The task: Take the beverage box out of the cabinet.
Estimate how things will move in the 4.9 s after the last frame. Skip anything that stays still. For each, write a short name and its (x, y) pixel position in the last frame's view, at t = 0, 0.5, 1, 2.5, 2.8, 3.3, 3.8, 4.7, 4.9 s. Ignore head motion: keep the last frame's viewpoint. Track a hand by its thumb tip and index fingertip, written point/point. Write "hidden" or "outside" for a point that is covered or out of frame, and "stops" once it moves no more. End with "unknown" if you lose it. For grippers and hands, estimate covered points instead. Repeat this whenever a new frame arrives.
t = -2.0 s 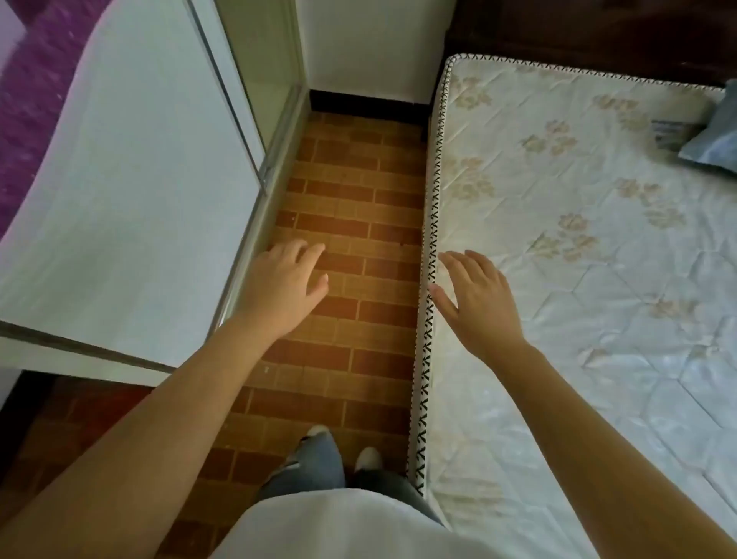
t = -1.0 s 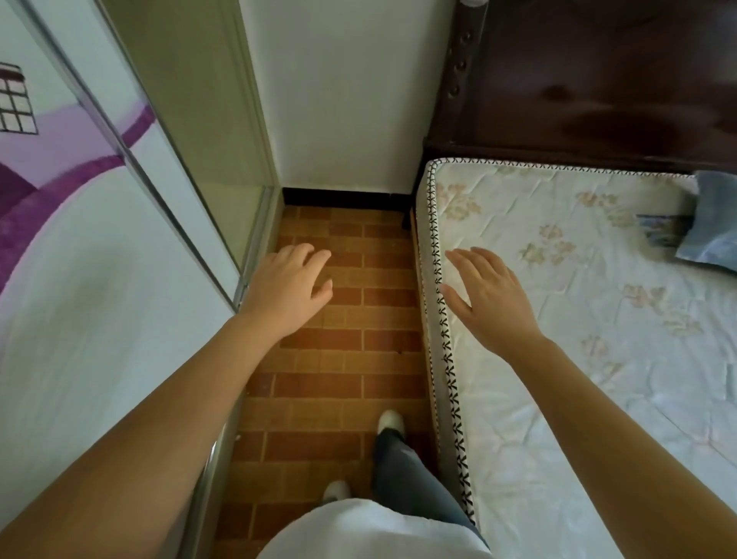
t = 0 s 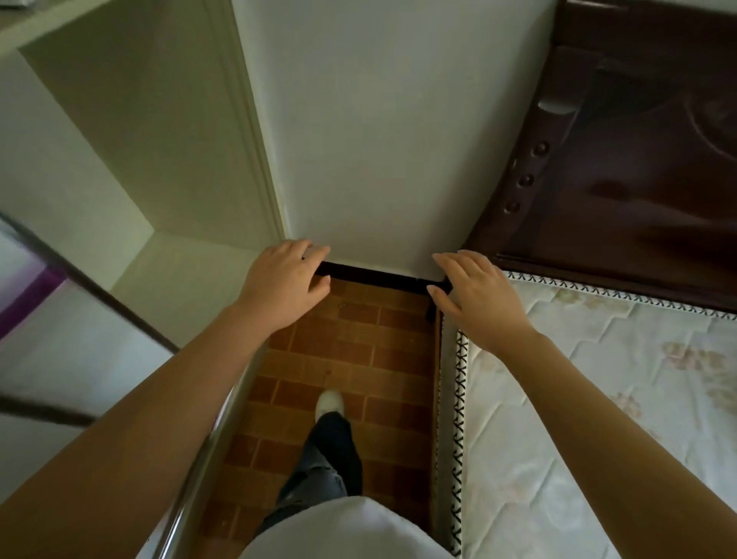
red and white beverage carton: hidden hidden outside outside outside outside outside (100, 92) (98, 171)
left hand: (328, 275)/(324, 244) (320, 158)/(317, 141) (256, 113)/(240, 110) (57, 54)/outside (30, 60)/outside (0, 47)/outside (18, 56)/outside (103, 131)/(42, 110) (114, 208)/(46, 210)
right hand: (430, 285)/(440, 260) (391, 160)/(399, 147) (316, 100)/(313, 86) outside outside outside outside (169, 77)/(120, 30) (169, 139)/(103, 100)

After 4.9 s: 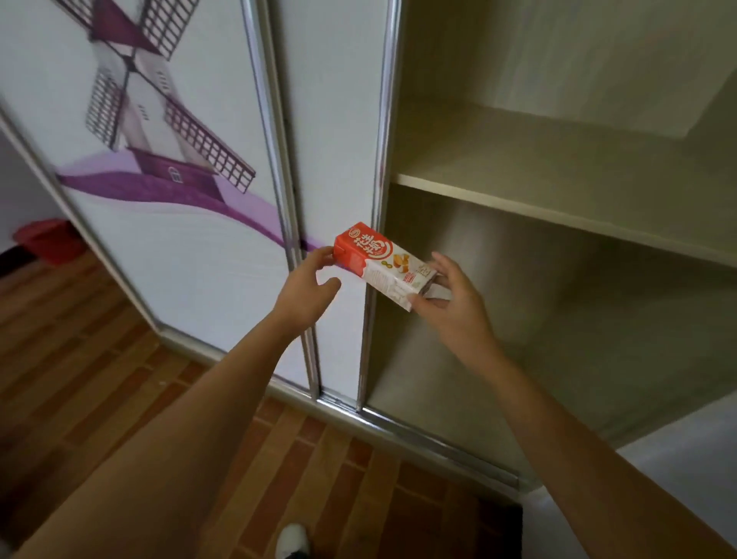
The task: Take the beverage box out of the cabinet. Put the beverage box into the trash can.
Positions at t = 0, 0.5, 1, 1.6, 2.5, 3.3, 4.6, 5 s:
red and white beverage carton: (383, 265) (160, 290) outside outside outside outside outside outside
left hand: (337, 275)/(333, 247) (101, 326)/(92, 293) outside outside outside outside outside outside
right hand: (406, 296)/(428, 252) (189, 310)/(195, 259) outside outside outside outside outside outside

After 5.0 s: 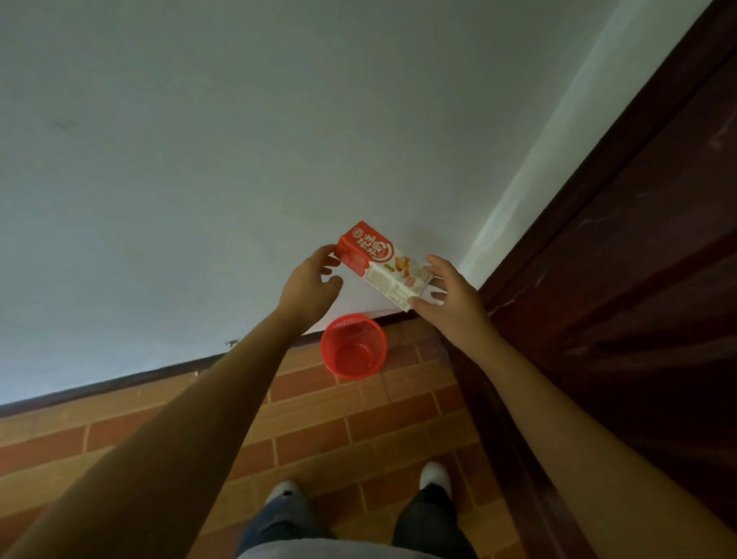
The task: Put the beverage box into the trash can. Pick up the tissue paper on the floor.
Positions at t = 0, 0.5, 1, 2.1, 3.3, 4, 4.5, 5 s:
red and white beverage carton: (383, 264) (399, 280) (377, 296) (355, 349) (355, 360) stops
left hand: (335, 276)/(336, 245) (357, 309)/(347, 276) (347, 315)/(341, 293) (335, 367)/(322, 356) (337, 368)/(324, 353) (303, 346)/(291, 329) (257, 357)/(231, 331) (122, 497)/(64, 478)
right hand: (406, 301)/(423, 256) (430, 304)/(428, 260) (399, 315)/(402, 284) (365, 355)/(366, 334) (360, 357)/(358, 346) (355, 317)/(346, 300) (352, 287)/(327, 265) (256, 349)/(216, 325)

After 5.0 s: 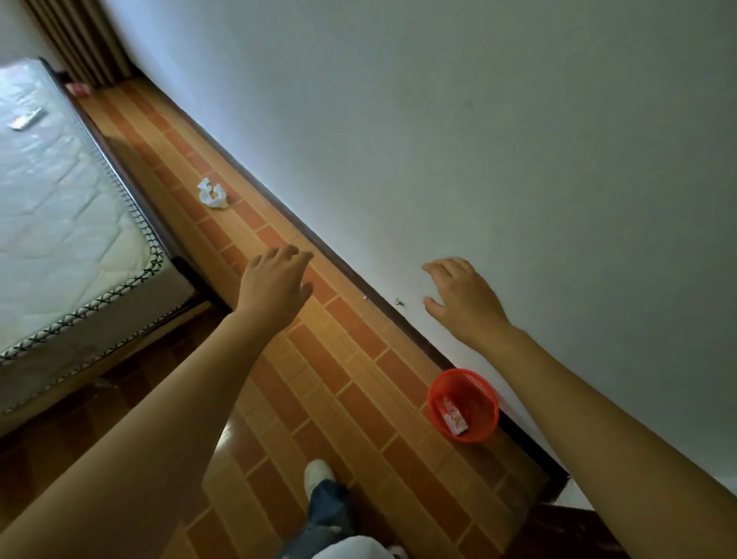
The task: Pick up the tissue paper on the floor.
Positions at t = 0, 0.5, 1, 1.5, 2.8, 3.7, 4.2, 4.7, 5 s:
left hand: (314, 279)/(311, 248) (202, 261)/(196, 239) (173, 225)/(166, 207) (202, 157)/(194, 145) (139, 61)/(133, 54) (118, 26)/(113, 22) (110, 25)/(110, 23) (150, 87)/(149, 85) (176, 133)/(176, 129)
right hand: (426, 293)/(424, 260) (306, 245)/(300, 221) (267, 201)/(262, 180) (276, 141)/(272, 127) (187, 41)/(187, 35) (150, 11)/(151, 7) (137, 12)/(142, 11) (168, 74)/(171, 71) (197, 125)/(197, 121)

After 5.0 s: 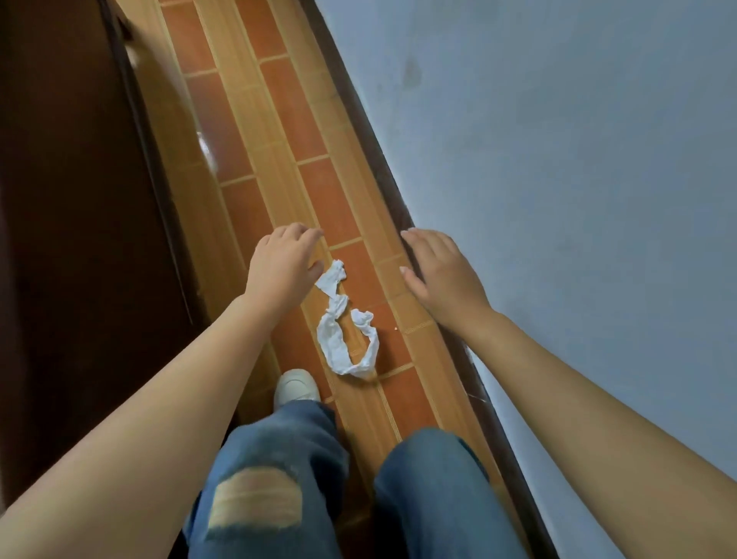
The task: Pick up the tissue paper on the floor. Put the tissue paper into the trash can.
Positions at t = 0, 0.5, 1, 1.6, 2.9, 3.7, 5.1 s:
long crumpled white tissue: (336, 345) (336, 345) (336, 345) (316, 351) (302, 318) hidden hidden
small white tissue scrap: (332, 277) (332, 277) (332, 277) (332, 277) (337, 266) outside hidden
left hand: (319, 258)/(318, 228) (323, 309)/(323, 283) (327, 333)/(324, 305) (295, 317)/(301, 312) (287, 286)/(289, 285) outside unknown
right hand: (402, 266)/(405, 234) (393, 304)/(393, 281) (389, 315)/(388, 292) (354, 301)/(352, 281) (347, 267)/(347, 267) outside unknown

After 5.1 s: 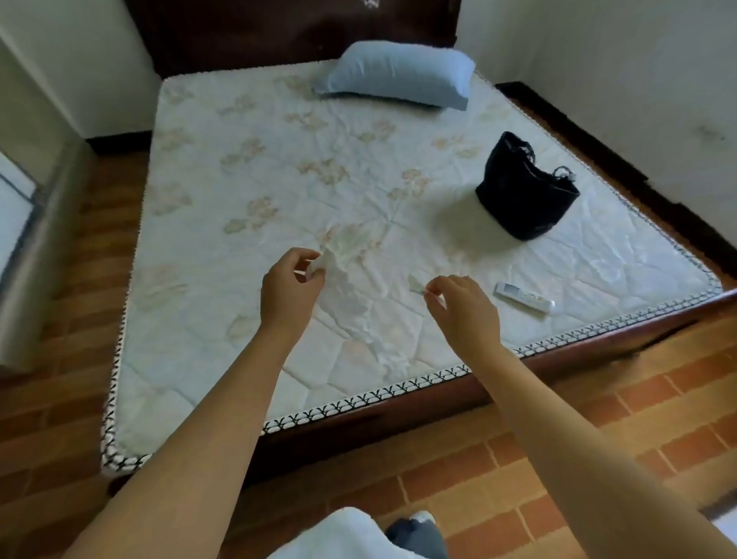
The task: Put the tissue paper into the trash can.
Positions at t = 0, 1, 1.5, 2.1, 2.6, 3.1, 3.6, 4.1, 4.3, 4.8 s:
long crumpled white tissue: (346, 304) outside outside outside outside outside outside outside outside outside
small white tissue scrap: (418, 285) outside outside outside outside outside outside outside outside outside
left hand: (321, 269)/(321, 259) outside outside outside outside outside outside outside outside outside
right hand: (429, 285)/(430, 285) outside outside outside outside outside outside outside outside outside

